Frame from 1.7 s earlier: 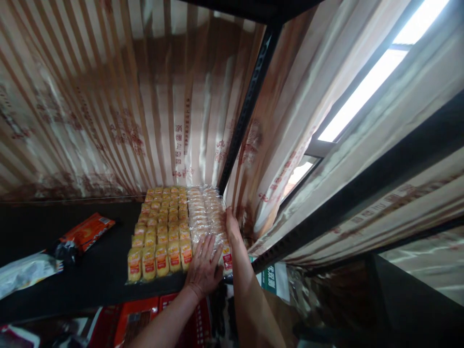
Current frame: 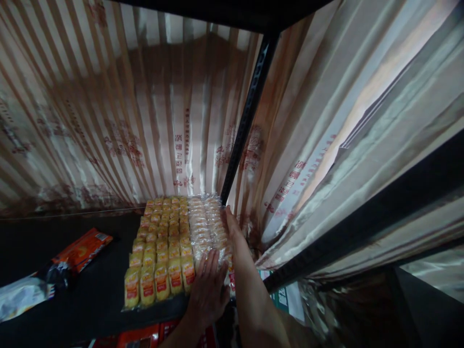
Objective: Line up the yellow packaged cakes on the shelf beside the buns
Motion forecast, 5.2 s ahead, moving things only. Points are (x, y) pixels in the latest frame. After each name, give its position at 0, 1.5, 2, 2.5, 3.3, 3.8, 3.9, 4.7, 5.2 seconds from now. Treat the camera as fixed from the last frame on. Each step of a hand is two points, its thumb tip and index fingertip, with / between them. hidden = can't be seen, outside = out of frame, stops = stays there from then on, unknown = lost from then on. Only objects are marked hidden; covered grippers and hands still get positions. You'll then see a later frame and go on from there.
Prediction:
left hand: (227, 286)/(228, 264) (228, 286)/(229, 261) (228, 286)/(228, 260) (229, 288)/(227, 263) (210, 319)/(213, 297) (201, 321)/(212, 295) (199, 321)/(212, 295) (213, 276)/(212, 251) (214, 278)/(212, 253)

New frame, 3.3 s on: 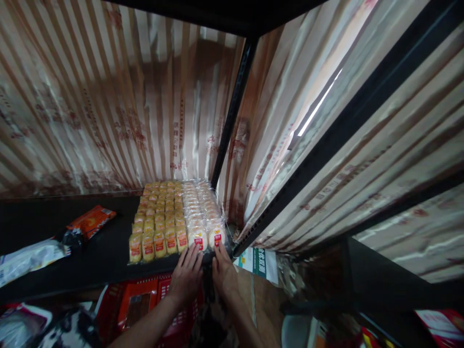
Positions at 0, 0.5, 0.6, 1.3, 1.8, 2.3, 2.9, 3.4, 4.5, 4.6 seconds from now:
yellow packaged cakes: (160, 218) (160, 218) (160, 218) (160, 218) (160, 218) (164, 217) (167, 221) stops
left hand: (201, 269)/(203, 254) (193, 270)/(203, 253) (192, 270)/(203, 253) (204, 239)/(204, 221) (205, 241)/(204, 223) (158, 221)/(157, 206) (156, 194)/(156, 185) (158, 195)/(162, 190) stops
right hand: (217, 259)/(215, 247) (216, 258)/(214, 246) (218, 257)/(214, 246) (210, 230)/(219, 217) (210, 231)/(217, 217) (170, 216)/(171, 202) (160, 190)/(161, 184) stops

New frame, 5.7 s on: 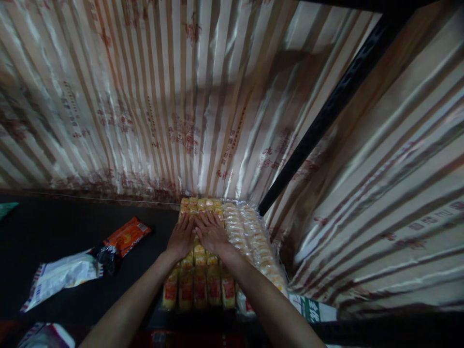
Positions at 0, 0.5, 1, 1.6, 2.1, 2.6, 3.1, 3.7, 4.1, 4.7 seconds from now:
left hand: (194, 231)/(193, 218) (190, 230)/(190, 217) (184, 263)/(184, 243) (190, 263)/(190, 245) (187, 265)/(187, 246) (185, 265)/(184, 246) (187, 263)/(185, 245) (182, 247)/(180, 234) (177, 228)/(177, 222) (177, 240)/(178, 230)
right hand: (196, 228)/(195, 217) (197, 227)/(196, 215) (192, 260)/(190, 241) (193, 260)/(190, 243) (196, 254)/(197, 237) (194, 251)/(195, 234) (185, 250)/(185, 236) (185, 241)/(187, 226) (186, 232)/(190, 220) (193, 236)/(197, 221)

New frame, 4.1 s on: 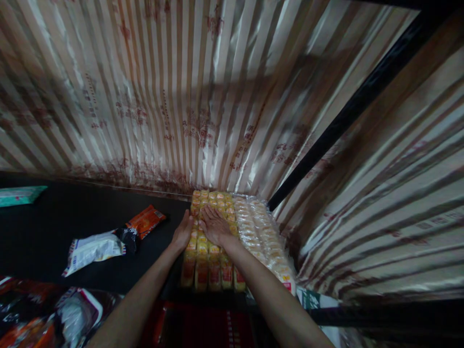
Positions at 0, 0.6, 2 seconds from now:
left hand: (192, 217)/(190, 212) (192, 227)/(191, 219) (154, 319)/(161, 310)
right hand: (200, 221)/(202, 210) (207, 224)/(210, 212) (182, 344)/(173, 327)

